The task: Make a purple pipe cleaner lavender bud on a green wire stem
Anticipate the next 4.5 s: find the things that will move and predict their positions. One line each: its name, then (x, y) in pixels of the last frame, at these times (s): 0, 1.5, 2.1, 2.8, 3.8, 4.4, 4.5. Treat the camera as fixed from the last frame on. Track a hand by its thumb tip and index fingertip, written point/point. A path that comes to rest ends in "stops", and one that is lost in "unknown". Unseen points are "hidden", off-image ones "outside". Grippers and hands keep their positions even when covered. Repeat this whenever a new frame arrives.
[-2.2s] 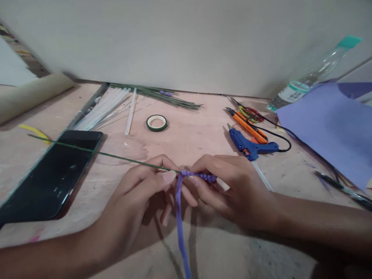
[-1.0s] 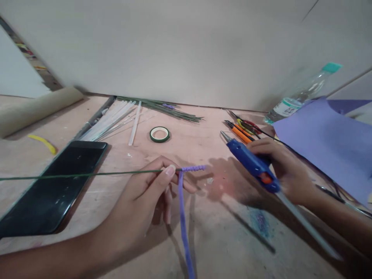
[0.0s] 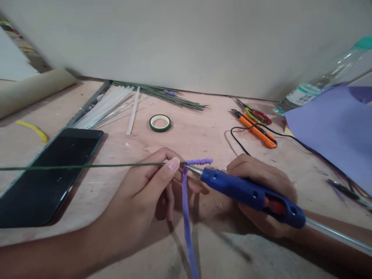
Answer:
left hand: (187, 157)/(187, 179) (185, 158)/(188, 179) (191, 158)/(188, 175) (187, 157)/(185, 175) (190, 158)/(187, 172) stops
right hand: (232, 201)/(231, 191) (231, 201)/(232, 193) (233, 201)/(231, 193) (230, 199)/(230, 193) (231, 206)/(236, 197) stops

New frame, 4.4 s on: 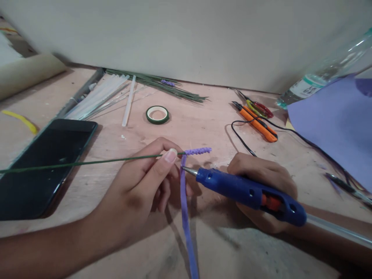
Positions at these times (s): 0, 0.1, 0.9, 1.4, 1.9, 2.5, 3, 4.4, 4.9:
green wire stem with purple wrapped bud: (183, 153) (183, 153) (184, 154) (184, 155) (186, 160) (193, 162) (196, 161) (205, 138) (209, 137)
blue hot glue gun: (249, 192) (248, 191) (245, 190) (245, 171) (247, 149) (252, 145) stops
black smartphone: (45, 169) (45, 169) (45, 169) (45, 169) (45, 169) (45, 169) (45, 169) hidden (4, 184)
left hand: (187, 149)/(184, 163) (186, 150)/(183, 165) (183, 151)/(182, 166) (182, 148)/(182, 166) (182, 152)/(185, 173) (204, 198)/(196, 192) (201, 192)/(191, 206) unknown
right hand: (228, 200)/(232, 192) (228, 199)/(231, 191) (226, 201)/(226, 188) (234, 175)/(230, 168) (255, 148)/(240, 144) (199, 162)/(206, 186) (204, 167)/(205, 185) (216, 143)/(218, 156) (221, 142)/(224, 158)

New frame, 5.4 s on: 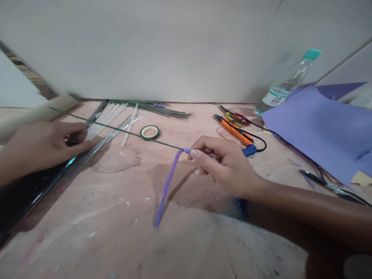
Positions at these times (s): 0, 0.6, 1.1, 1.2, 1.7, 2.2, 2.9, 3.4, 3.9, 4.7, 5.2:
green wire stem with purple wrapped bud: (182, 150) (176, 160) (176, 169) (177, 168) (177, 166) (175, 173) (175, 171) (176, 170) (176, 171) stops
black smartphone: (40, 193) (46, 185) stops
right hand: (190, 152)/(193, 164) (185, 163)/(191, 179) (181, 170)/(187, 185) (181, 169)/(186, 183) (184, 172)/(187, 180) (183, 178)/(184, 186) (180, 170)/(186, 185) (183, 172)/(187, 180) (182, 174)/(187, 182) (182, 176)/(189, 184) (181, 175)/(186, 183)

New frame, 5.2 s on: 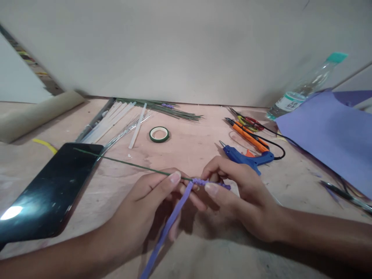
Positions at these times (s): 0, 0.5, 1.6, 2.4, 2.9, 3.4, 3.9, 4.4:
green wire stem with purple wrapped bud: (192, 181) (193, 181) (192, 184) (194, 184) (194, 187) (193, 188) (192, 190) (193, 197)
left hand: (185, 173)/(195, 208) (197, 189)/(196, 207) (199, 191)/(201, 207) (200, 187)/(202, 204) (205, 207)/(208, 214) (202, 198)/(209, 218) (198, 190)/(201, 220) (207, 196)/(192, 219)
right hand: (201, 184)/(206, 194) (199, 181)/(206, 196) (201, 190)/(212, 202) (203, 182)/(211, 207) (202, 187)/(209, 210) (202, 191)/(212, 205) (202, 197)/(212, 212) (201, 206)/(214, 223)

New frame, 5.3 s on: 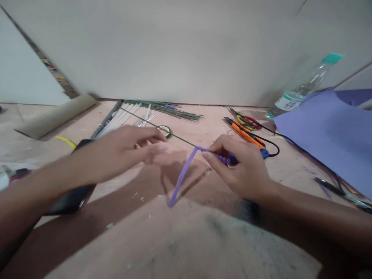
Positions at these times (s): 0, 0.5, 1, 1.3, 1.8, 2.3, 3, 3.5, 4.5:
black smartphone: (71, 194) (87, 185) (97, 180) (101, 178) (172, 193) (176, 196) (174, 195) stops
right hand: (204, 154)/(211, 161) (208, 144)/(208, 143) (207, 148)/(203, 141) (190, 175)/(186, 167) (185, 167)/(171, 180) (187, 169)/(174, 178) (187, 173)/(171, 184) (185, 176)/(169, 171) (185, 173)/(168, 176)

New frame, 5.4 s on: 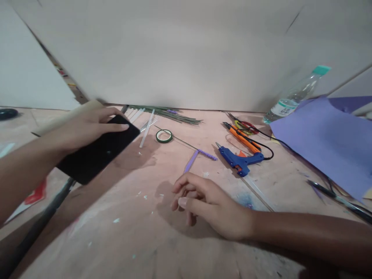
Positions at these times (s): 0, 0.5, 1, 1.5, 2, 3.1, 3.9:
green wire stem with purple wrapped bud: (197, 150) (197, 150) (197, 150) (197, 150) (197, 150) (186, 181) (185, 174)
blue hot glue gun: (238, 161) (238, 161) (238, 161) (238, 161) (238, 161) (233, 161) (266, 173)
black smartphone: (98, 149) (100, 145) (92, 144) stops
left hand: (132, 126)/(130, 124) (131, 137)/(120, 124) (122, 141)/(114, 119) (123, 143)/(115, 119) (127, 139)/(118, 121) (179, 166)/(184, 192) (174, 163)/(182, 184)
right hand: (178, 203)/(175, 197) (180, 211)/(171, 202) (181, 213)/(172, 204) (182, 212)/(172, 205) (200, 164)/(198, 164) (228, 154)/(226, 158) (240, 174)/(235, 171)

